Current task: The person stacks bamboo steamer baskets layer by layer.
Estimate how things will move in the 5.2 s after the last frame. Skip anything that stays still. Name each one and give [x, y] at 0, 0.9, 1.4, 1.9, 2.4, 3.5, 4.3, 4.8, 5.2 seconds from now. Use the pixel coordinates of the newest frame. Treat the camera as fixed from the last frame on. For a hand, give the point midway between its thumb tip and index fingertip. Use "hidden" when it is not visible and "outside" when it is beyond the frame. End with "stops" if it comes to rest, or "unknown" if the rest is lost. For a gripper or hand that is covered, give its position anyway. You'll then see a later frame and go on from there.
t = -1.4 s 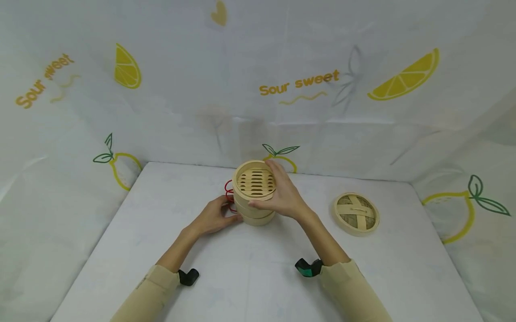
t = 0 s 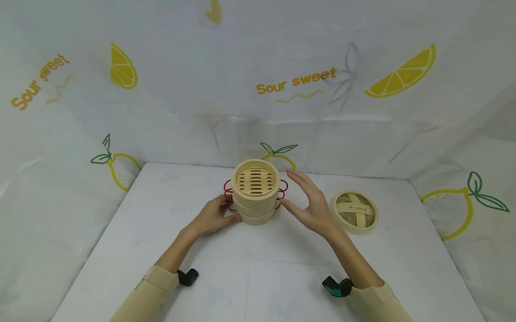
right hand: [290, 188] [321, 193] [337, 195] [351, 196] [359, 200] [362, 206] [362, 208] [362, 207] [360, 203]

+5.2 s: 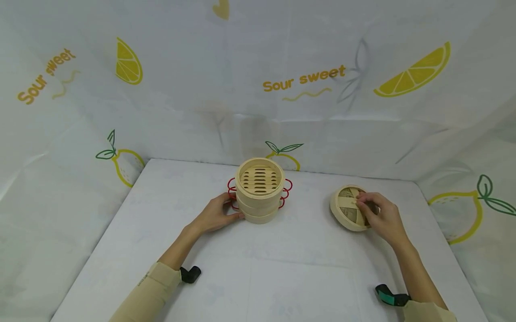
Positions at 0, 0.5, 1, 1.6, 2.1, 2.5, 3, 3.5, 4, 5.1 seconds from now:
round woven bamboo steamer lid: [354, 207] [349, 201] [343, 197] [333, 191] [324, 187] [314, 185] [304, 181] [294, 178] [285, 175] [268, 171]
right hand: [365, 204] [362, 199] [355, 194] [344, 189] [334, 184] [323, 182] [314, 177] [304, 175] [295, 171] [279, 167]

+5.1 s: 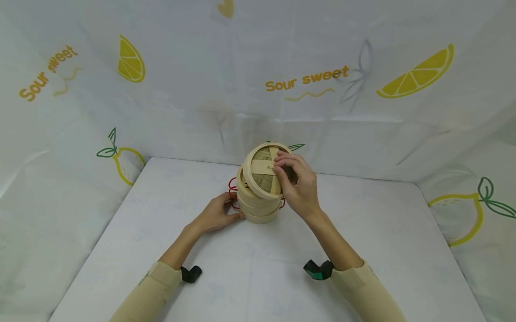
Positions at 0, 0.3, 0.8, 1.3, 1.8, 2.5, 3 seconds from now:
round woven bamboo steamer lid: [270, 171] [267, 170] [263, 170] [262, 171] stops
right hand: [281, 167] [278, 166] [272, 165] [270, 165] [268, 164] stops

